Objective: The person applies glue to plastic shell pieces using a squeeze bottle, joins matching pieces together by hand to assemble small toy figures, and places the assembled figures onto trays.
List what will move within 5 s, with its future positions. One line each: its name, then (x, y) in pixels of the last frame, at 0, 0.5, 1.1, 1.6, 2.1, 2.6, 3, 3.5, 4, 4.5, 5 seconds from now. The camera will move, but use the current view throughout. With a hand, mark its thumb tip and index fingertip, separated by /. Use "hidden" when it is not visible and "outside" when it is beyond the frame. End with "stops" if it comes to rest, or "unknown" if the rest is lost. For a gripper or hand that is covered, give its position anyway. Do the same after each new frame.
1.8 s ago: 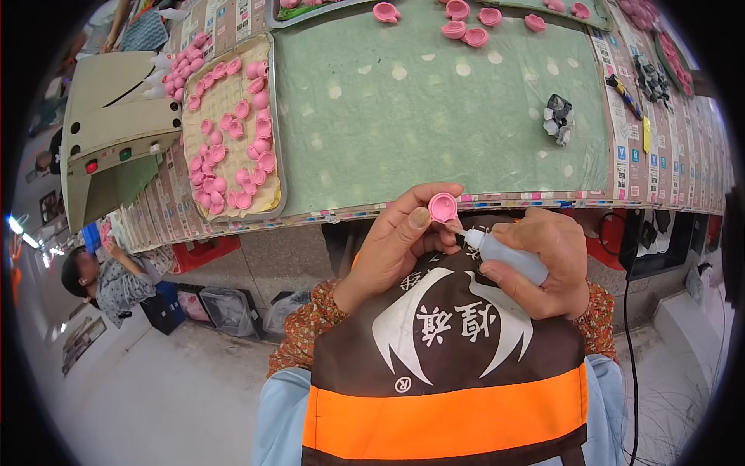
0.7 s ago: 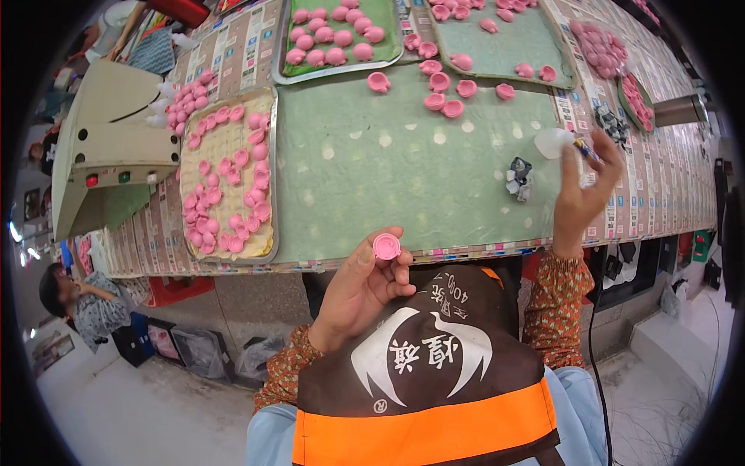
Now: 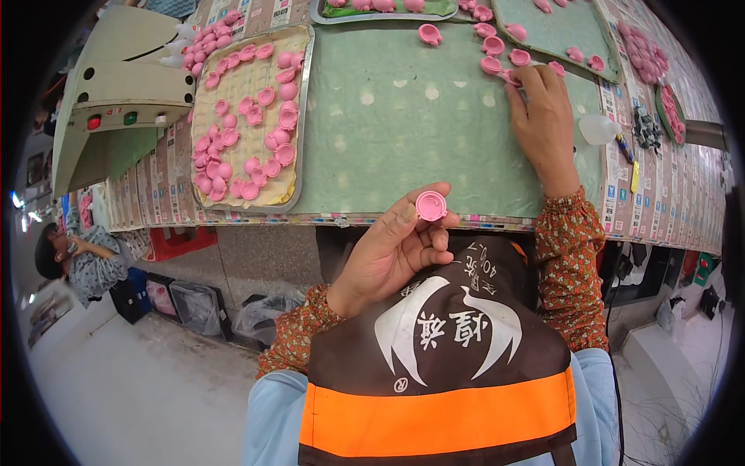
pink plastic half shell: (431, 206) (441, 214) (443, 214) (443, 210) (449, 217) (453, 223) (453, 225) (454, 227) (446, 223) (450, 232) (451, 238)
pink plastic half shell: (512, 78) (512, 108) (509, 148) (507, 149) (461, 217) (461, 223) (461, 224) (458, 225) (450, 219) (454, 230) (455, 236)
left hand: (405, 205)/(442, 187) (422, 214)/(447, 193) (424, 214)/(452, 197) (423, 211)/(455, 195) (439, 215)/(458, 198) (445, 228)/(455, 205) (447, 230)/(453, 207) (443, 230)/(452, 210) (441, 225)/(451, 201) (448, 244)/(445, 211) (448, 248)/(447, 219)
right hand: (513, 87)/(518, 75) (525, 172)/(524, 154) (512, 158)/(514, 137) (512, 156)/(516, 138) (462, 236)/(469, 206) (462, 242)/(469, 212) (460, 243)/(469, 210) (466, 243)/(467, 216) (458, 244)/(470, 203) (458, 247)/(460, 209) (461, 249)/(459, 214)

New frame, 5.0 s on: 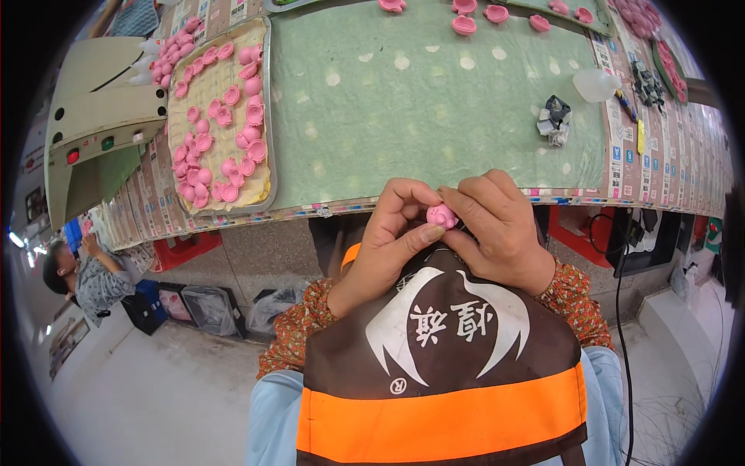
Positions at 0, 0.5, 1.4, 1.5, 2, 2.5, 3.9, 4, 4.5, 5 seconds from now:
pink plastic half shell: (439, 218) (438, 216) (440, 220) (440, 220) (440, 220) (437, 218) (339, 7) outside outside outside
pink plastic half shell: (443, 216) (443, 214) (443, 218) (443, 218) (444, 219) (440, 215) (341, 6) outside outside outside
left hand: (437, 230)/(433, 198) (433, 221)/(428, 191) (434, 225)/(428, 188) (435, 224)/(429, 189) (434, 226)/(429, 191) (432, 222)/(425, 188) (353, 14)/(343, 8) outside outside (221, 44)/(227, 32)
right hand: (452, 229)/(445, 191) (446, 231)/(442, 189) (447, 233)/(448, 205) (447, 234)/(448, 204) (447, 234)/(444, 194) (444, 231)/(437, 187) (528, 171)/(532, 155) (553, 165)/(556, 151) (604, 141)/(600, 129) (594, 101)/(614, 86)

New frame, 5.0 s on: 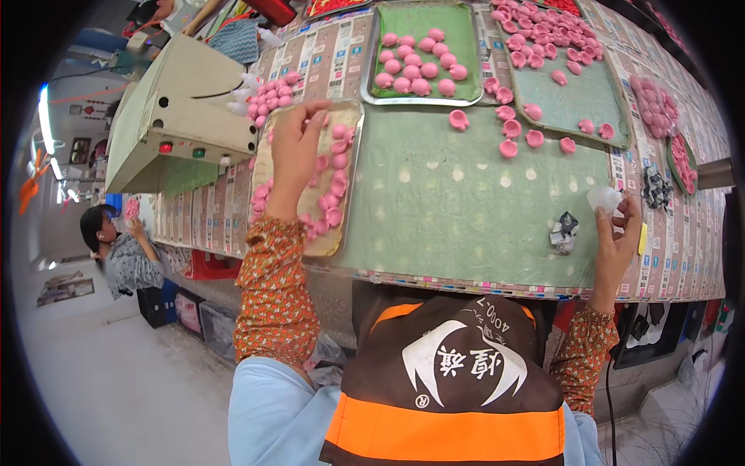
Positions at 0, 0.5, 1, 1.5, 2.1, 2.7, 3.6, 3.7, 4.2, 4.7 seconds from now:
translucent glue squeeze bottle: (603, 199) (612, 203) (577, 250) (513, 266) (507, 285) (533, 306) (512, 330) (512, 330) (514, 328) (524, 323)
pink plastic half shell: (339, 147) (339, 147) (338, 141) (480, 280) (476, 290) (465, 283) (471, 294) stops
left hand: (322, 114)/(327, 104) (325, 157)/(326, 153) (339, 152)/(333, 146) (472, 294)/(477, 275) (467, 291)/(483, 273) (451, 281)/(475, 266) (461, 295)/(480, 276) stops
right hand: (604, 211)/(623, 194) (603, 201)/(611, 194) (571, 250)/(577, 228) (489, 278)/(502, 253) (487, 285)/(504, 266) (525, 321)/(540, 284) (500, 341)/(512, 318) (499, 339)/(511, 319) (502, 335)/(512, 315) (513, 327)/(526, 310)

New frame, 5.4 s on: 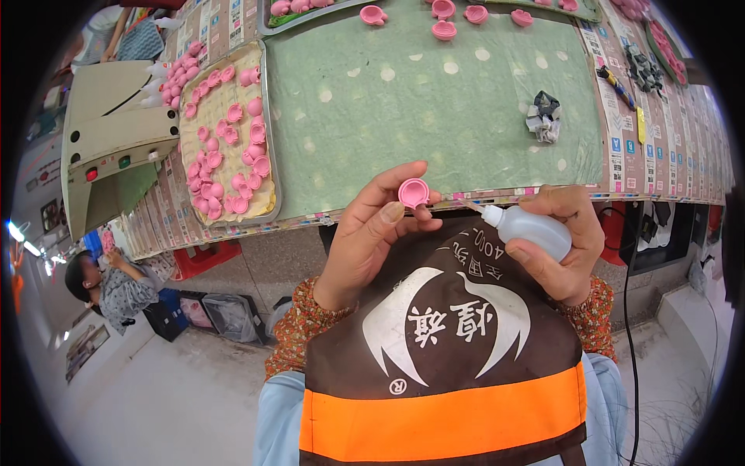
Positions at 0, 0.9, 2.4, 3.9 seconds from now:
translucent glue squeeze bottle: (533, 233) (514, 234) (511, 242) (510, 247)
pink plastic half shell: (413, 193) (422, 200) (429, 203) (432, 205)
left hand: (398, 202)/(415, 166) (404, 205)/(424, 175) (406, 203)/(438, 183) (416, 210)/(438, 182)
right hand: (510, 248)/(531, 208) (494, 244)/(510, 209) (491, 258)/(506, 220) (490, 262)/(506, 227)

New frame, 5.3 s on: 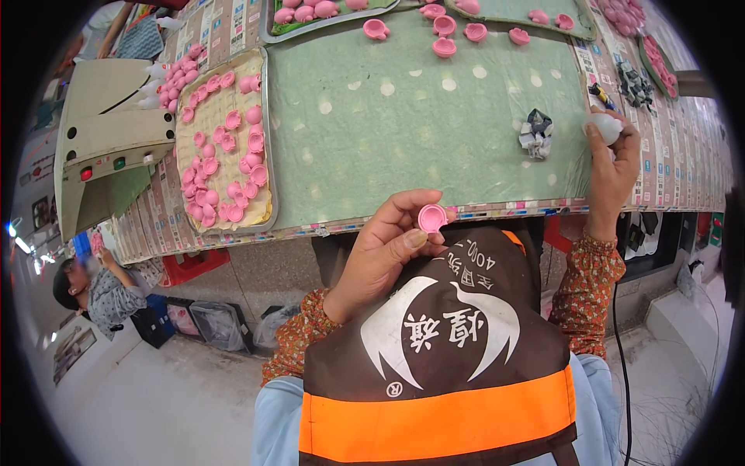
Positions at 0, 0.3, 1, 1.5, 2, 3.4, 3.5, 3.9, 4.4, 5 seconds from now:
pink plastic half shell: (432, 218) (419, 215) (395, 204) (405, 205) (417, 213) (427, 234) (430, 234) (433, 234) (432, 238) (428, 233)
pink plastic half shell: (443, 48) (443, 48) (453, 109) (461, 129) (437, 206) (428, 231) stops
left hand: (421, 233)/(430, 194) (408, 227)/(420, 190) (379, 216)/(395, 179) (390, 220)/(406, 180) (412, 227)/(415, 189) (432, 250)/(428, 215) (429, 249)/(428, 214) (430, 250)/(429, 214) (429, 250)/(426, 224) (420, 241)/(415, 207)
right hand: (593, 129)/(607, 114) (625, 143)/(653, 143) (459, 103)/(465, 96) (476, 142)/(477, 118) (448, 224)/(448, 193) (445, 244)/(446, 223) (442, 247)/(450, 217) (447, 245)/(440, 210) (444, 249)/(435, 217) (435, 246)/(430, 209)

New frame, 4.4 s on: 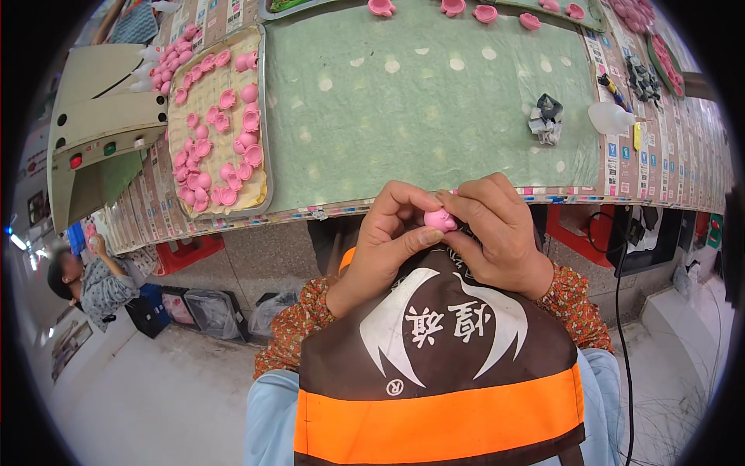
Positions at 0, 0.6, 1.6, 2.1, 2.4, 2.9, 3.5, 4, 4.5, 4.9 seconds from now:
pink plastic half shell: (438, 221) (434, 216) (430, 212) (422, 205) (428, 208) (428, 210) (419, 196) (427, 206) (433, 209) (400, 117)
pink plastic half shell: (440, 218) (437, 214) (434, 211) (426, 203) (430, 206) (431, 207) (423, 194) (430, 204) (435, 207) (403, 114)
left hand: (435, 234)/(431, 207) (425, 224)/(420, 188) (423, 220)/(413, 193) (412, 210)/(413, 185) (420, 213)/(422, 190) (420, 214)/(424, 192) (411, 200)/(416, 173) (423, 215)/(418, 190) (430, 218)/(426, 195) (401, 118)/(406, 102)
right hand: (449, 234)/(442, 199) (440, 231)/(437, 191) (439, 224)/(436, 182) (432, 220)/(426, 174) (436, 223)/(434, 182) (437, 222)/(435, 180) (432, 210)/(432, 163) (443, 223)/(438, 184) (445, 223)/(441, 180) (482, 195)/(488, 150)

